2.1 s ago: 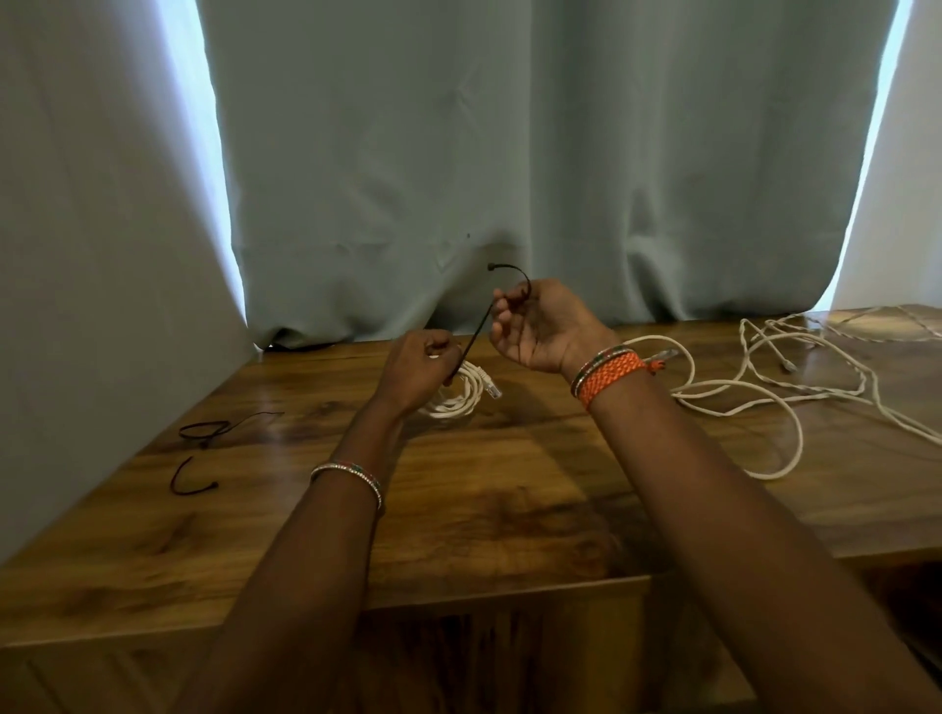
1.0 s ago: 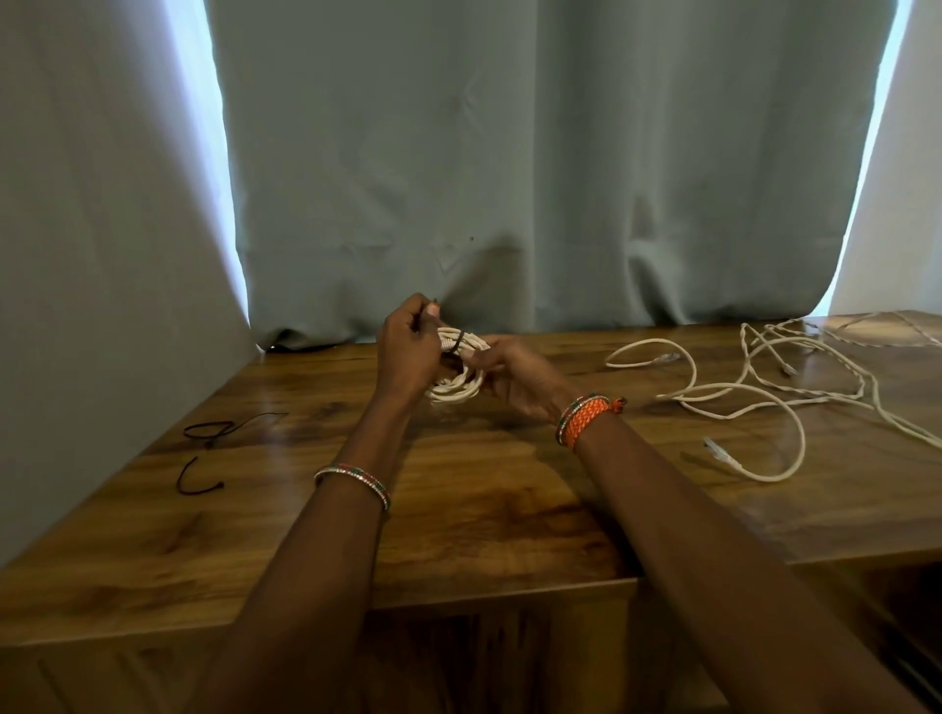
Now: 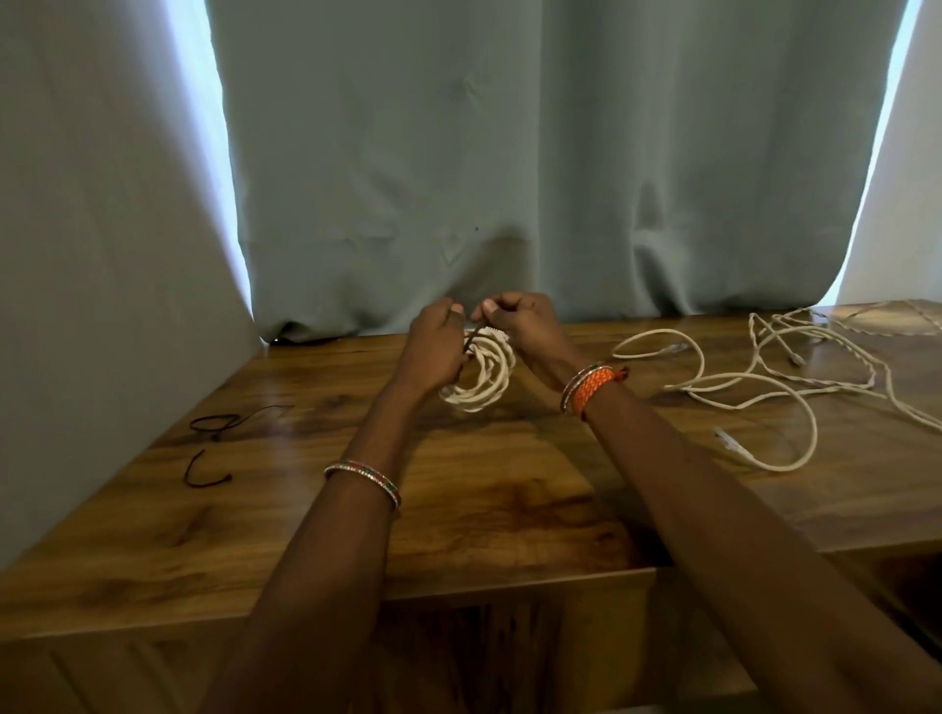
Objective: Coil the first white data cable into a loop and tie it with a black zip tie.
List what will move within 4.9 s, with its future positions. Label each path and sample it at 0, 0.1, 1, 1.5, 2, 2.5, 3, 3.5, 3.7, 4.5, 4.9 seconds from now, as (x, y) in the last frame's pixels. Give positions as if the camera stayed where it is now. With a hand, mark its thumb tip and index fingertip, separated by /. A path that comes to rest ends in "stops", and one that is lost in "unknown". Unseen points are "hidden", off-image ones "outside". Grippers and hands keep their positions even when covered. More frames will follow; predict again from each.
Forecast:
coiled white data cable: (481, 368) (485, 370) (502, 343) (486, 339) (475, 360) (449, 339) (451, 343) (450, 358) (461, 360) (503, 346) (500, 363)
black zip tie: (471, 334) (475, 335) (487, 272) (460, 299) (452, 321) (452, 337) (451, 356) (451, 377) (466, 322) (478, 320) (479, 334)
left hand: (452, 303)/(462, 328) (457, 303)/(470, 324) (485, 277)/(491, 299) (453, 271)/(458, 297) (445, 298)/(451, 321) (403, 303)/(414, 321) (408, 305)/(420, 327) (411, 305)/(412, 314) (423, 301)/(426, 318) (461, 272)/(470, 307) (455, 287)/(466, 320)
right hand: (483, 310)/(472, 319) (481, 311)/(473, 313) (482, 301)/(485, 312) (468, 320)/(461, 333) (485, 334)/(480, 342) (448, 355)/(442, 345) (459, 343)/(446, 363) (458, 377)/(472, 405) (492, 290)/(494, 291) (502, 317)/(487, 322) (479, 351)/(479, 356)

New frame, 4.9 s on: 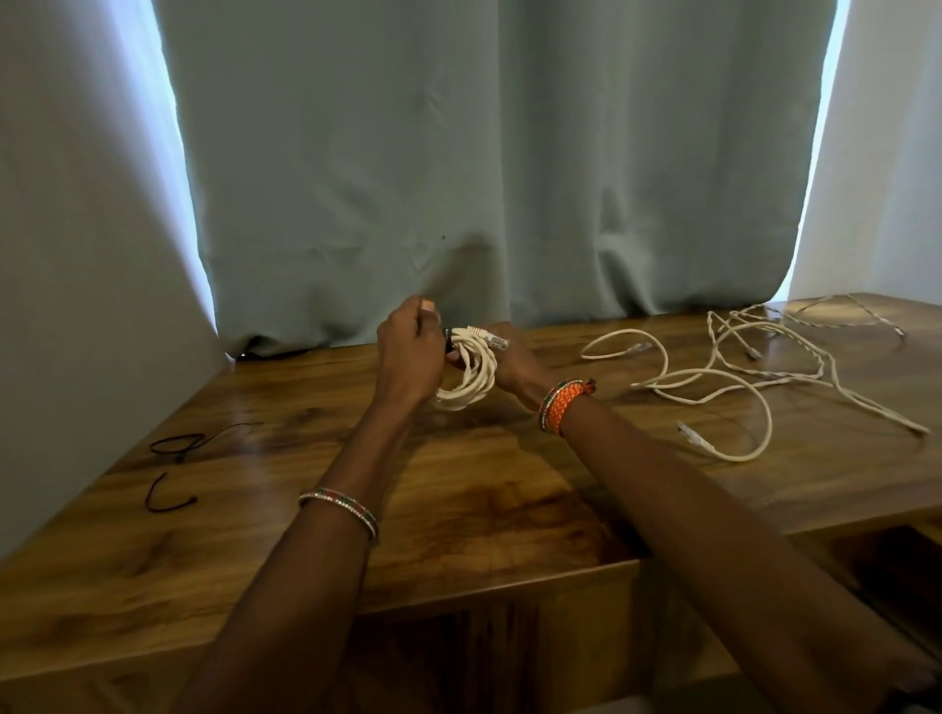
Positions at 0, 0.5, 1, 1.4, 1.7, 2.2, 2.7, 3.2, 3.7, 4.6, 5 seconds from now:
coiled white data cable: (469, 368) (435, 367) (428, 339) (430, 360) (449, 375) (464, 396) (445, 401) (462, 373) (462, 387) (467, 385) (464, 379)
black zip tie: (447, 340) (413, 344) (423, 345) (432, 346) (440, 347) (453, 367) (423, 359) (454, 332) (453, 351) (466, 350) (467, 350)
left hand: (421, 295)/(434, 327) (379, 318)/(400, 343) (375, 316)/(393, 337) (385, 304)/(394, 326) (418, 305)/(418, 325) (439, 323)/(444, 354) (420, 320)/(431, 355) (445, 300)/(453, 323) (459, 315)/(465, 335) (462, 321)/(464, 331) (464, 321)/(468, 328)
right hand: (449, 358)/(450, 362) (474, 325)/(475, 316) (416, 365)/(415, 362) (432, 353)/(423, 380) (453, 309)/(443, 341) (447, 341)/(445, 328) (429, 359)/(425, 348) (452, 306)/(458, 303) (471, 326)/(463, 324) (482, 316)/(480, 307) (471, 318)/(475, 316)

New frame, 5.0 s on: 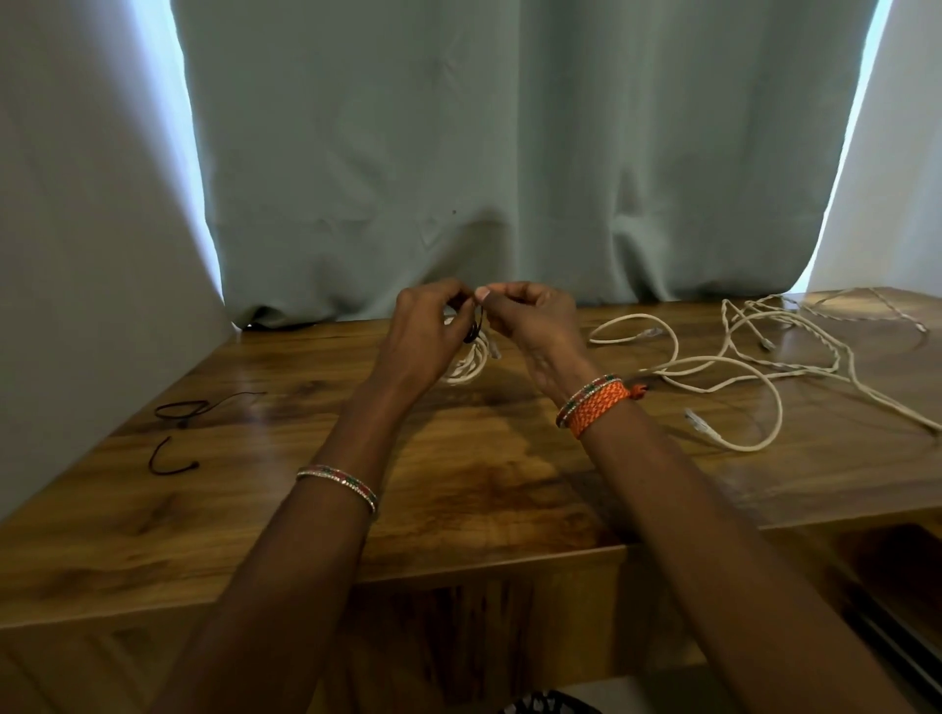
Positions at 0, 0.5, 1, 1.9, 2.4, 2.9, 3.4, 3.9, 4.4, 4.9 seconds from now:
coiled white data cable: (469, 356) (468, 350) (465, 347) (438, 349) (419, 371) (409, 390) (454, 359) (457, 376) (453, 387) (452, 378)
black zip tie: (474, 327) (475, 326) (473, 329) (424, 319) (425, 335) (399, 368) (427, 350) (460, 329) (454, 345) (450, 344)
left hand: (471, 296)/(476, 304) (473, 293)/(477, 300) (471, 307)/(472, 311) (412, 298)/(419, 311) (410, 331)/(411, 342) (403, 352)/(405, 352) (417, 276)/(424, 286) (454, 291)/(461, 301) (449, 311)/(452, 320) (442, 315)/(446, 324)
right hand: (478, 294)/(483, 291) (485, 293)/(491, 292) (484, 305)/(488, 302) (469, 325)/(466, 317) (416, 369)/(418, 350) (409, 364)/(407, 351) (452, 293)/(458, 305) (468, 292)/(466, 304) (464, 304)/(457, 310) (457, 309)/(448, 311)

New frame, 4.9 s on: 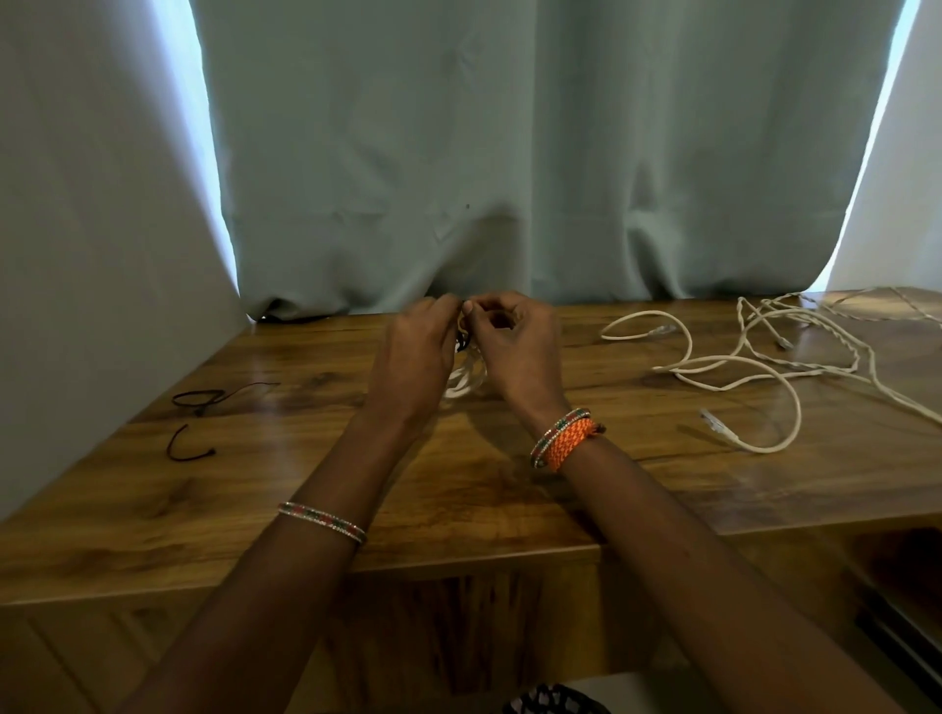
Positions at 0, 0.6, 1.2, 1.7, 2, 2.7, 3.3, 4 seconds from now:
coiled white data cable: (464, 371) (471, 384) (477, 381) (463, 379) (476, 357) (468, 326) (478, 325) (458, 289)
black zip tie: (462, 337) (469, 345) (484, 346) (454, 350) (476, 335) (489, 345) (476, 337) (478, 308)
left hand: (455, 307)/(458, 317) (465, 298)/(480, 304) (485, 330)/(481, 352) (457, 318)/(458, 349) (472, 318)/(474, 336) (489, 345)/(495, 346) (456, 328)/(471, 349) (472, 323)/(471, 310)
right hand: (470, 302)/(460, 304) (477, 312)/(476, 315) (510, 302)/(502, 301) (451, 299)/(455, 312) (469, 298)/(486, 309) (487, 313)/(503, 326) (496, 302)/(500, 310) (484, 268)/(489, 273)

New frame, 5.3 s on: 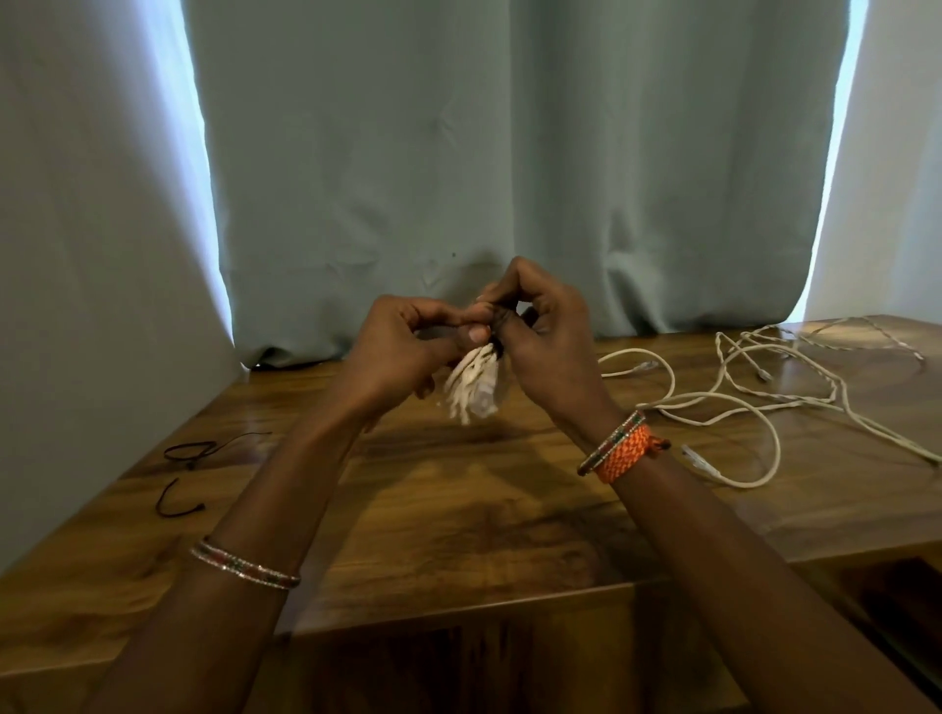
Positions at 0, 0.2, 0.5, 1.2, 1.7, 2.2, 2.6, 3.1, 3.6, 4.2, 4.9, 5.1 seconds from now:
coiled white data cable: (473, 380) (496, 382) (478, 379) (474, 413) (469, 419) (464, 429) (461, 434) (470, 445) (465, 444) (464, 445) (454, 440) (451, 427)
black zip tie: (497, 339) (512, 328) (505, 337) (492, 356) (482, 350) (486, 360) (483, 372) (499, 401) (485, 400) (485, 398) (474, 394) (469, 374)
left hand: (490, 328)/(494, 322) (505, 320)/(494, 346) (505, 326)/(509, 314) (494, 371)/(486, 368) (478, 369)/(478, 369) (483, 381)/(479, 380) (482, 390)/(481, 383) (502, 413)/(499, 398) (493, 409)/(490, 393) (485, 408)/(488, 389) (478, 404)/(471, 385) (464, 385)/(464, 374)
right hand: (486, 303)/(488, 310) (503, 302)/(509, 301) (475, 288)/(488, 285) (491, 330)/(494, 324) (505, 331)/(489, 307) (496, 332)/(481, 314) (493, 354)/(463, 327) (514, 392)/(496, 387) (503, 395)/(487, 388) (497, 400)/(481, 385) (490, 389)/(475, 386) (481, 385)/(467, 353)

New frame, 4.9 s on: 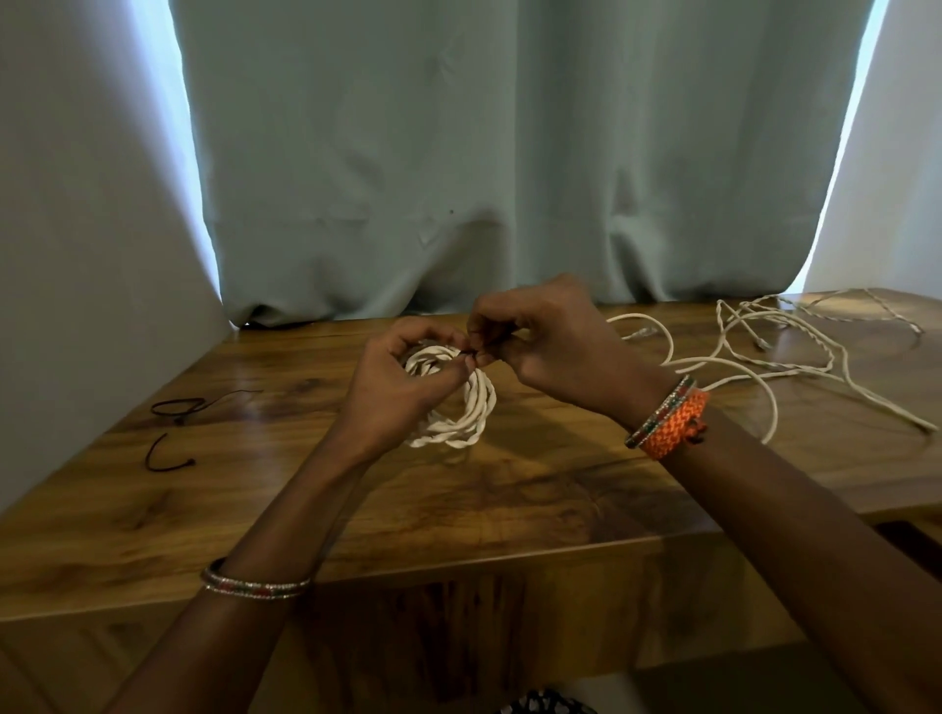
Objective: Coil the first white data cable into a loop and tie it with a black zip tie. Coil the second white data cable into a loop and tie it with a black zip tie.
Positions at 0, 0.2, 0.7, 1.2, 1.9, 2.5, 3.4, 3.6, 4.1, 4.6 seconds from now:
coiled white data cable: (452, 396) (449, 383) (456, 357) (465, 345) (340, 361) (65, 512) (88, 504) stops
black zip tie: (474, 350) (469, 328) (468, 320) (482, 308) (353, 327) (53, 494) (75, 479) hidden hidden hidden
loose white data cable: (715, 361) (715, 361) (715, 361) (715, 361) (715, 361) (715, 361) (715, 361) (715, 361) (754, 339) (673, 338)
left hand: (477, 361)/(470, 341) (462, 342)/(463, 330) (436, 333)/(424, 295) (460, 354)/(462, 336) (283, 343)/(314, 350) (10, 463)/(57, 439) (478, 301)/(490, 292) (611, 336)/(612, 335) (590, 358)/(601, 375) (496, 334)/(501, 364)
right hand: (490, 346)/(475, 343) (481, 341)/(467, 307) (466, 348)/(464, 353) (472, 331)/(476, 341) (351, 345)/(359, 366) (72, 459)/(108, 474) (513, 301)/(519, 316) (673, 356)/(696, 332) (623, 342)/(607, 337) (493, 335)/(488, 334)

